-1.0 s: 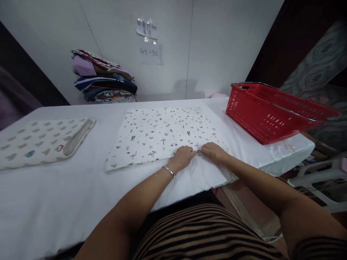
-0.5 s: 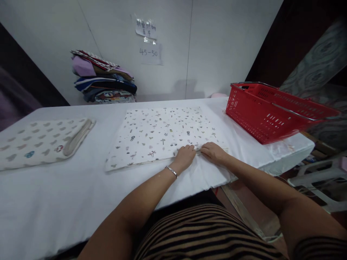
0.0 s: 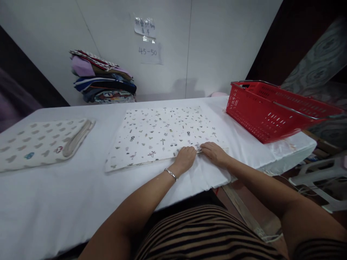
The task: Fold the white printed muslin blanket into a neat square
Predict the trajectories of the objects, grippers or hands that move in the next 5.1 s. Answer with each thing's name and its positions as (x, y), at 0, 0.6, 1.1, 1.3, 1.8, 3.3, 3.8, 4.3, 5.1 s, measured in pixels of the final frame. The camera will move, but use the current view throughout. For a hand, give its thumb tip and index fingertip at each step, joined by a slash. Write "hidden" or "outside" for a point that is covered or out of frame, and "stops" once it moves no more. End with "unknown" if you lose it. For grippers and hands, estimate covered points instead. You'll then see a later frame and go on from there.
white printed muslin blanket: (164, 134) (164, 134) (161, 134) (162, 134) (161, 134) (183, 135) (180, 134) (179, 133) (177, 132)
left hand: (192, 154)/(194, 155) (194, 155)/(195, 156) (192, 155)/(194, 157) (192, 155)/(194, 157) (192, 155)/(194, 157) (189, 161)/(190, 163) (120, 170)/(123, 169) (107, 178)/(113, 171) (113, 172)/(111, 169)
right hand: (203, 153)/(201, 154) (203, 154)/(199, 153) (227, 149)/(223, 148) (232, 144)/(230, 146) (225, 143)/(228, 146) unknown

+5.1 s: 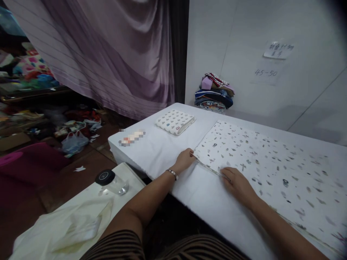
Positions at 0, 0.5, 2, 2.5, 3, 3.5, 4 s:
white printed muslin blanket: (274, 168) (269, 164) (259, 164) (264, 164) (262, 166) (267, 164) (267, 164)
left hand: (194, 158)/(194, 155) (195, 157)/(194, 151) (191, 155)/(191, 148) stops
right hand: (224, 177)/(219, 173) (198, 158)/(196, 156) (196, 162)/(192, 161) (217, 166)/(212, 162) (250, 174)/(250, 165) (252, 175)/(253, 167) (245, 169)/(243, 161)

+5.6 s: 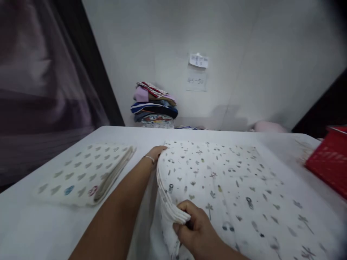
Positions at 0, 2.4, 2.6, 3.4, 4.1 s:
white printed muslin blanket: (225, 191) (274, 201) (273, 201) (279, 212) (266, 238)
left hand: (170, 147)/(169, 149) (251, 234)/(232, 215) (263, 244)/(235, 220) outside/(259, 240) (197, 245)/(215, 237)
right hand: (175, 228)/(176, 223) (343, 258)/outside (344, 259)/outside (337, 254)/outside outside

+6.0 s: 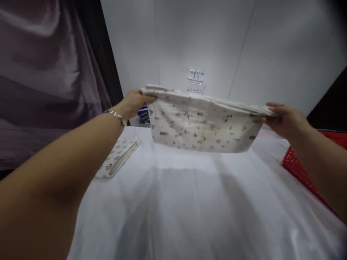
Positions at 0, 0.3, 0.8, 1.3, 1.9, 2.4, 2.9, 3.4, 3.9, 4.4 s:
white printed muslin blanket: (202, 121) (204, 135) (197, 182) (198, 186) (199, 186) (198, 184) stops
left hand: (160, 99)/(157, 95) (153, 131)/(157, 126) (146, 192)/(148, 190) (134, 213)/(146, 196) (180, 209)/(182, 204) (184, 207)/(185, 206) (183, 207)/(184, 208) (184, 209)/(184, 206) (184, 207)/(184, 206) (184, 206)/(183, 206)
right hand: (270, 110)/(268, 106) (268, 144)/(266, 138) (254, 210)/(253, 202) (258, 222)/(255, 213) (213, 215)/(207, 209) (210, 210)/(205, 210) (212, 212)/(206, 210) (212, 215)/(207, 209) (212, 214)/(207, 208) (214, 211)/(207, 203)

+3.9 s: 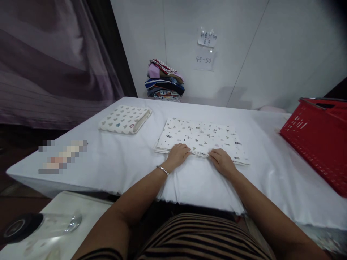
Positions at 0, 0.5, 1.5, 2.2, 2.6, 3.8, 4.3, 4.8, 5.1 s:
white printed muslin blanket: (201, 139) (201, 139) (198, 138) (198, 138) (198, 137) (198, 128) (199, 128) (198, 129) (197, 135)
left hand: (190, 153)/(190, 153) (190, 152)/(189, 153) (187, 153)/(190, 153) (179, 151)/(183, 149) (172, 149)/(175, 148) (176, 87)/(175, 88) (177, 79)/(176, 79) (168, 104)/(168, 105) (164, 140)/(166, 141)
right hand: (210, 157)/(207, 154) (212, 155)/(208, 152) (242, 161)/(236, 156) (245, 162)/(239, 158) (247, 155)/(242, 153) unknown

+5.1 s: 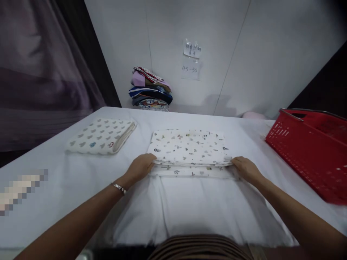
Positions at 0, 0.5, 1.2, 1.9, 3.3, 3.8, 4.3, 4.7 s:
left hand: (152, 161)/(155, 161) (148, 174)/(154, 171) (150, 176)/(156, 172) (185, 174)/(188, 173) (195, 172)/(196, 174) (197, 173)/(197, 175) (197, 174)/(199, 174) (197, 174)/(199, 173)
right hand: (237, 162)/(231, 162) (237, 173)/(232, 171) (237, 177)/(230, 173) (221, 174)/(217, 171) (217, 173)/(214, 175) (231, 177)/(224, 172) (243, 173)/(243, 180) (236, 170)/(243, 176)

